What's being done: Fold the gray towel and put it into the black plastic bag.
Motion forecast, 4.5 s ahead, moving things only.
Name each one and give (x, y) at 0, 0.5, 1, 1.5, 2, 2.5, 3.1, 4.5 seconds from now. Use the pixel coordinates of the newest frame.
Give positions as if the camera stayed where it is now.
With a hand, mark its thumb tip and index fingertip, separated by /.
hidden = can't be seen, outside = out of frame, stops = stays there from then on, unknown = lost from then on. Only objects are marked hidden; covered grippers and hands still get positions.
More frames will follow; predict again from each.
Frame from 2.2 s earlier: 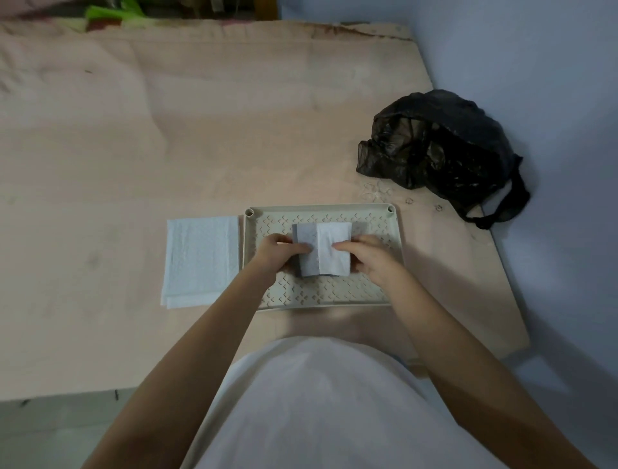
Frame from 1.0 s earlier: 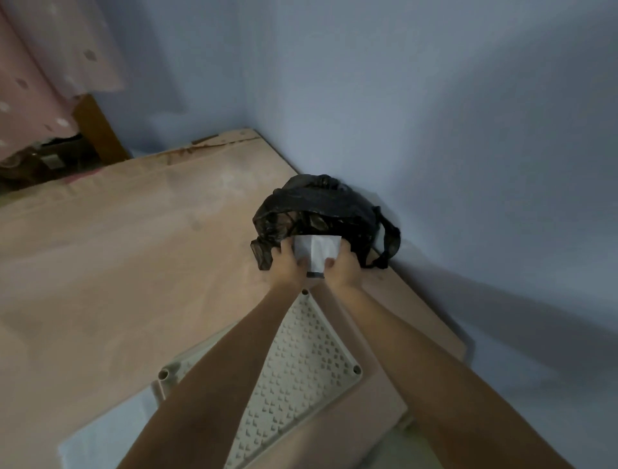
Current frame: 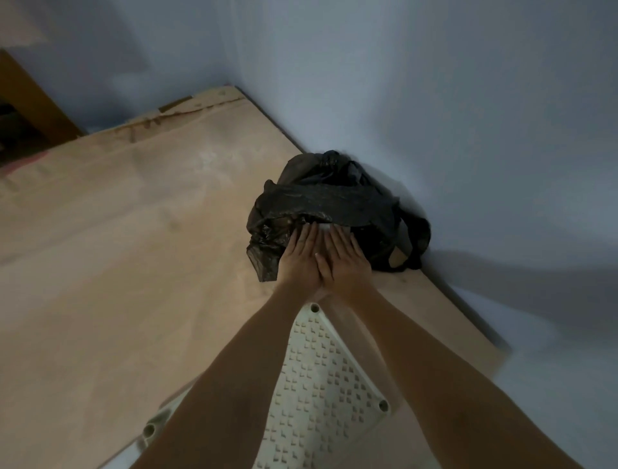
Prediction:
small folded gray and white towel: (323, 235) (324, 237) (324, 238) (327, 246) (327, 246) (339, 233) (339, 231) hidden
black plastic bag: (326, 205) (326, 205) (326, 205) (326, 205) (331, 216) (338, 213) (349, 211) (354, 198)
left hand: (326, 256)/(322, 228) (324, 257)/(321, 229) (332, 262)/(317, 233) (266, 249)/(242, 242) (270, 258)/(270, 257) (266, 245)/(269, 246) (273, 210)/(270, 226) (194, 165)/(191, 139)
right hand: (321, 249)/(329, 245) (320, 251)/(331, 238) (327, 251)/(329, 243) (412, 268)/(437, 251) (410, 271)/(407, 273) (457, 223)/(457, 217) (468, 222)/(471, 226) (572, 160)/(560, 164)

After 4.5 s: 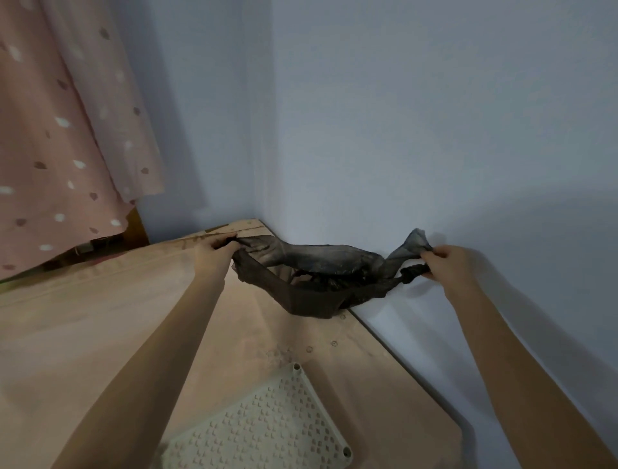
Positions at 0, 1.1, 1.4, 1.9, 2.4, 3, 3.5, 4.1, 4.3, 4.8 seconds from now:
black plastic bag: (323, 278) (343, 280) (347, 297) (341, 303) (338, 304) (350, 305) (350, 306) (350, 312) (349, 314) (344, 319)
left hand: (237, 245)/(237, 234) (309, 172)/(308, 179) (375, 194)/(373, 187) (347, 191)/(346, 194) (356, 200)/(363, 197) (347, 224)/(326, 243) (361, 242)/(366, 249) (366, 262)/(343, 253) (356, 260)/(353, 270) (337, 252)/(342, 265)
right hand: (422, 251)/(420, 254) (416, 161)/(410, 165) (366, 180)/(367, 182) (354, 240)/(349, 244) (341, 246)/(334, 236) (351, 222)/(343, 241) (349, 222)/(346, 242) (350, 227)/(351, 250) (349, 232)/(362, 255) (348, 225)/(337, 241)

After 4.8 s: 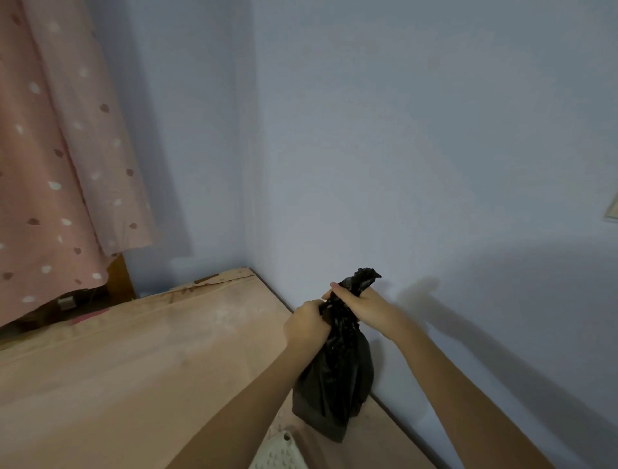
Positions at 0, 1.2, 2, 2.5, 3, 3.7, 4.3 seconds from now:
black plastic bag: (334, 379) (330, 380) (324, 378) (323, 386) (323, 397) (326, 411) (325, 401)
left hand: (323, 308)/(329, 322) (318, 297)/(319, 307) (266, 326)/(263, 328) (259, 349)/(259, 351) (263, 368)/(266, 379) (321, 430)/(298, 401) outside/(350, 419)
right hand: (332, 282)/(322, 298) (343, 292)/(336, 296) (381, 331)/(378, 337) (397, 357)/(392, 361) (396, 373)/(388, 375) (315, 449)/(345, 405) outside/(356, 412)

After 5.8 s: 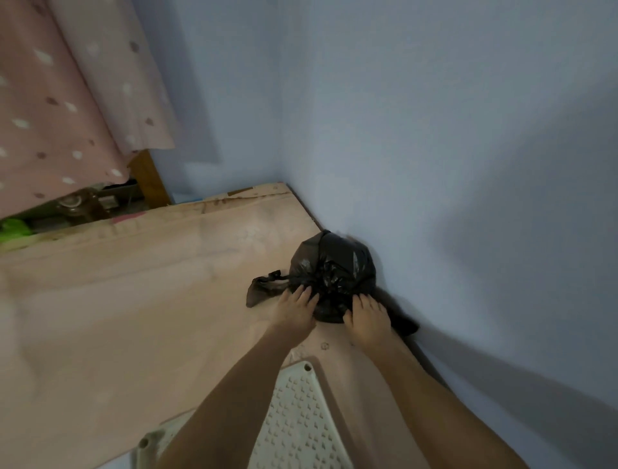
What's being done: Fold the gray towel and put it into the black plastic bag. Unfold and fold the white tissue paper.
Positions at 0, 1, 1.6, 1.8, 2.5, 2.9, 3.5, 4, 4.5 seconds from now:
black plastic bag: (332, 274) (255, 292) stops
left hand: (315, 312)/(317, 287) outside outside outside outside outside outside unknown
right hand: (348, 308)/(355, 296) outside/(146, 444) outside outside outside outside outside outside outside

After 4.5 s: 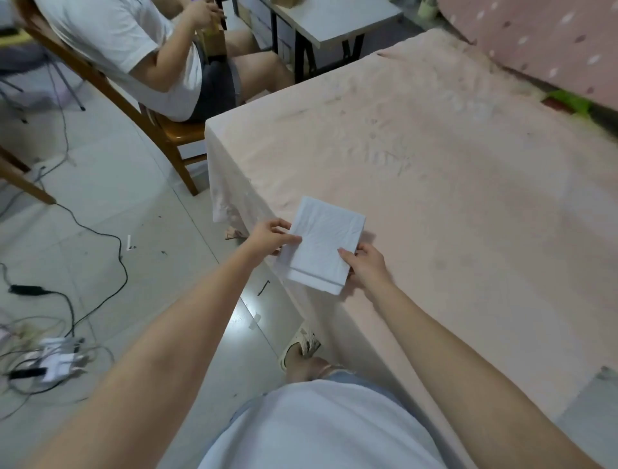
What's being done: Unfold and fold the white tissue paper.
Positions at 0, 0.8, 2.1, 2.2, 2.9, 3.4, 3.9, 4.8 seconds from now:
white tissue sheet with gray center: (323, 245) (375, 252) (361, 247) (360, 245) (359, 251) (361, 244) (370, 234) (388, 231)
left hand: (301, 240)/(295, 233) (356, 238)/(351, 233) (344, 235)/(344, 224) (336, 247)/(353, 231) (322, 254)/(351, 243) (342, 232)/(355, 237) (374, 204)/(381, 198) (408, 194)/(404, 182)
right hand: (339, 252)/(346, 250) (392, 265)/(392, 274) (365, 272)/(396, 266) (363, 274)/(398, 261) (344, 277)/(374, 260) (362, 264)/(382, 255) (407, 239)/(410, 239) (430, 226)/(439, 233)

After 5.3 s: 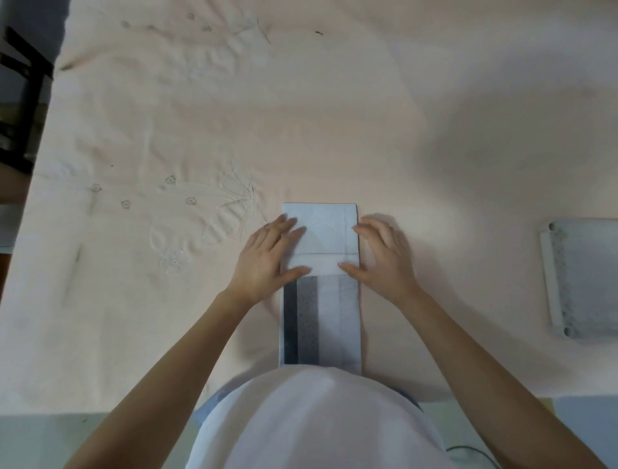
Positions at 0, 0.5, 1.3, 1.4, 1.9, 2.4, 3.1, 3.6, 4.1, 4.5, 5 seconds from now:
white tissue sheet with gray center: (321, 288) (320, 288) (319, 254) (317, 255) (317, 254) (320, 265) (316, 278) (312, 274) (320, 284) (374, 293) (416, 288)
left hand: (309, 265)/(298, 227) (294, 256)/(294, 239) (296, 162)/(284, 168) (293, 165)/(283, 171) (291, 162)/(273, 168) (335, 212)/(315, 213) (328, 229)/(309, 213) (309, 201)/(301, 201) (341, 184)/(331, 190) (429, 180)/(412, 186) (489, 191)/(478, 198)
right hand: (342, 260)/(357, 229) (351, 251)/(348, 241) (340, 182)/(353, 182) (338, 181)/(346, 181) (340, 175)/(355, 179) (335, 263)/(350, 271) (315, 296)/(326, 306) (318, 321)/(324, 333) (348, 327)/(360, 344) (442, 332)/(466, 352) (510, 329)/(528, 347)

